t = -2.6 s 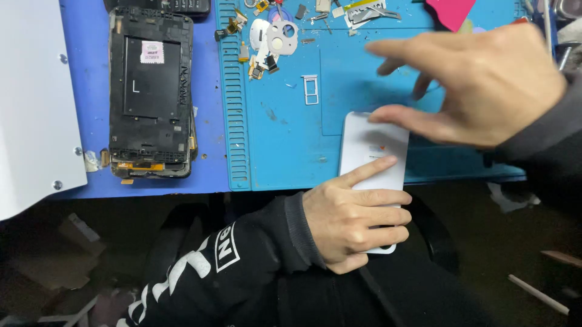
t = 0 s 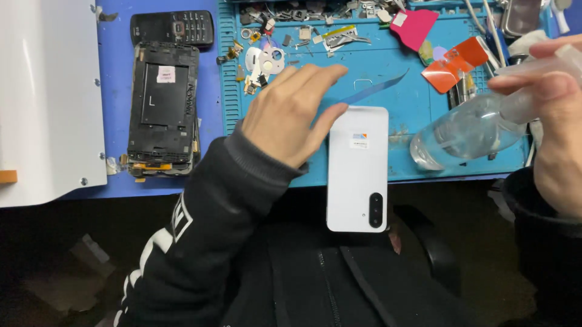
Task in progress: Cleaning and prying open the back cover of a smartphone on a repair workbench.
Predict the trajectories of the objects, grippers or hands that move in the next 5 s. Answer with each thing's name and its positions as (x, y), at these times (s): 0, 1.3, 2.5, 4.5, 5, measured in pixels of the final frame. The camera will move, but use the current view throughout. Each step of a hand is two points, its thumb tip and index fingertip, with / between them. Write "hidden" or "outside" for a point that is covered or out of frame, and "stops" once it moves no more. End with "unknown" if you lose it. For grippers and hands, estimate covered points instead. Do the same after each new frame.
thin blue plastic pry sheet: (375, 89) hidden (369, 85) (341, 74) (341, 74)
clear spray bottle: (482, 123) (497, 106) (367, 122) outside hidden
left hand: (340, 106)/(339, 75) (498, 117)/(495, 98) (331, 99)/(332, 98) (309, 177)/(309, 167) (347, 254)/(377, 179)
right hand: (567, 100)/(520, 101) (420, 129)/(481, 74) (375, 138)/(382, 102) outside (429, 36)/(423, 3)

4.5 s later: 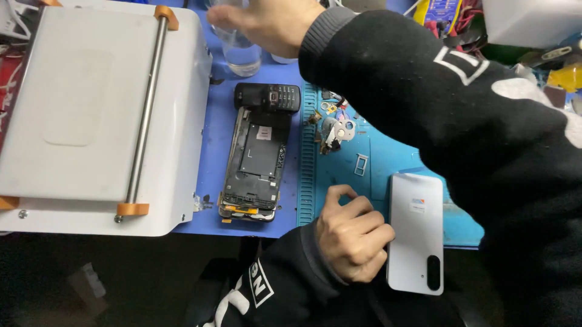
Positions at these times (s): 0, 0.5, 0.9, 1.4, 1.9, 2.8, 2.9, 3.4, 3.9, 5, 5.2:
white smartphone: (416, 233) (427, 238) (428, 242) (427, 239) (424, 238) (426, 239) (427, 239) (428, 240) (429, 241) (424, 235) (422, 234)
thin blue plastic pry sheet: (411, 170) (411, 170) (417, 188) hidden hidden hidden hidden hidden (495, 204) hidden hidden
left hand: (378, 252)/(379, 242) outside/(446, 262) (434, 284)/(470, 268) (409, 293)/(457, 274) (400, 292)/(457, 269) (405, 294)/(453, 273) (405, 292)/(452, 272) (407, 295)/(455, 275) (402, 298)/(460, 273) (400, 290)/(450, 275) (405, 290)/(452, 273)
right hand: (220, 13)/(220, 8) (486, 153)/(481, 130) (425, 197)/(419, 178) (409, 194)/(416, 183) (420, 198)/(409, 181) (425, 195)/(423, 182) (423, 197)/(422, 184) (426, 197)/(428, 185) (469, 202)/(468, 189) (442, 202)/(438, 189) (443, 205)/(437, 191)

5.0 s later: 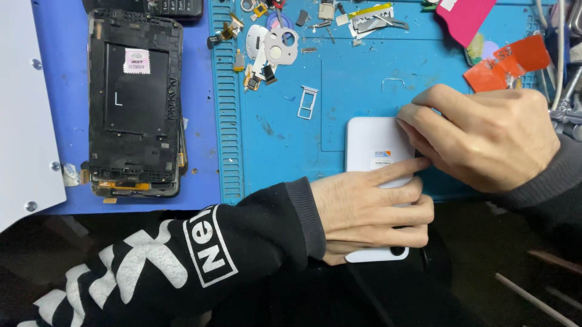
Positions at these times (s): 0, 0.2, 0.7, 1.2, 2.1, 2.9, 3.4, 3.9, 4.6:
white smartphone: (379, 186) (379, 187) (378, 187) (374, 188) (370, 191) (379, 192) (362, 173) (398, 181) (385, 169)
thin blue plastic pry sheet: hidden hidden hidden hidden (370, 124) (484, 141) (452, 152) (527, 147) (492, 144)
left hand: (348, 236)/(407, 227) (354, 236)/(409, 226) (350, 240)/(407, 233) (352, 241)/(406, 237) (353, 240)/(399, 233) (357, 242)/(416, 234) (330, 257)/(378, 238) (348, 229)/(394, 161) (364, 204)/(370, 123)
right hand: (415, 132)/(413, 115) (416, 137)/(411, 117) (401, 135)/(397, 120) (371, 134)/(365, 114) (389, 137)/(375, 120) (456, 131)/(460, 118) (429, 148)/(434, 136) (501, 149)/(503, 136) (466, 144)/(477, 129)

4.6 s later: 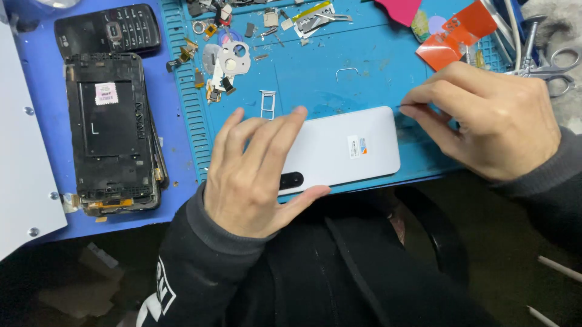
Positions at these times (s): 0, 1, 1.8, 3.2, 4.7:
white smartphone: (329, 151) (320, 149) (307, 154) (321, 153) (299, 159)
left hand: (323, 189)/(299, 110) (316, 193)/(288, 115) (314, 193)/(276, 113) (319, 193)/(282, 107) (310, 198)/(257, 101)
right hand: (410, 116)/(415, 100) (387, 115)/(381, 105) (331, 132)/(311, 117) (394, 117)/(384, 107) (318, 126)/(292, 114)

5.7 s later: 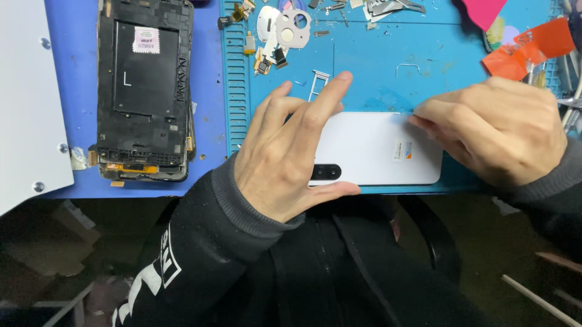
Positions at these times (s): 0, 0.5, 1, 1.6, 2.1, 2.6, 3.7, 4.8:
white smartphone: (368, 149) (370, 148) (371, 148) (366, 146) (360, 146) (354, 149) (370, 151) (368, 151)
thin blue plastic pry sheet: (405, 119) (425, 119) hidden hidden hidden hidden hidden (438, 118)
left hand: (358, 196)/(338, 76) (359, 196)/(340, 78) (361, 197)/(340, 79) (358, 198)/(338, 77) (350, 192)/(337, 87) (349, 194)/(332, 84) (356, 198)/(335, 90) (355, 194)/(340, 100)
right hand: (429, 124)/(427, 106) (448, 123)/(423, 102) (429, 129)/(415, 110) (432, 130)/(414, 110) (400, 136)/(376, 110) (373, 132)/(348, 106) (458, 129)/(442, 113) (450, 130)/(439, 109)

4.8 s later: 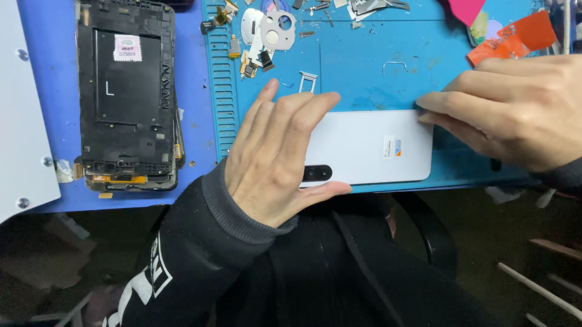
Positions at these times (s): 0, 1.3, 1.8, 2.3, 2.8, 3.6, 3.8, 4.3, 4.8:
thin blue plastic pry sheet: (427, 113) hidden hidden hidden hidden hidden hidden (435, 109) (405, 100)
left hand: (347, 192)/(327, 97) (339, 190)/(315, 105) (338, 192)/(315, 105) (335, 192)/(313, 110) (337, 192)/(313, 110) (337, 192)/(315, 113) (338, 193)/(314, 113) (338, 188)/(320, 110) (338, 185)/(318, 107)
right hand: (439, 125)/(428, 103) (438, 119)/(416, 98) (420, 119)/(414, 106) (425, 127)/(396, 103) (431, 135)/(409, 104) (428, 139)/(402, 111) (431, 136)/(401, 111) (426, 119)/(418, 96) (435, 115)/(424, 94)

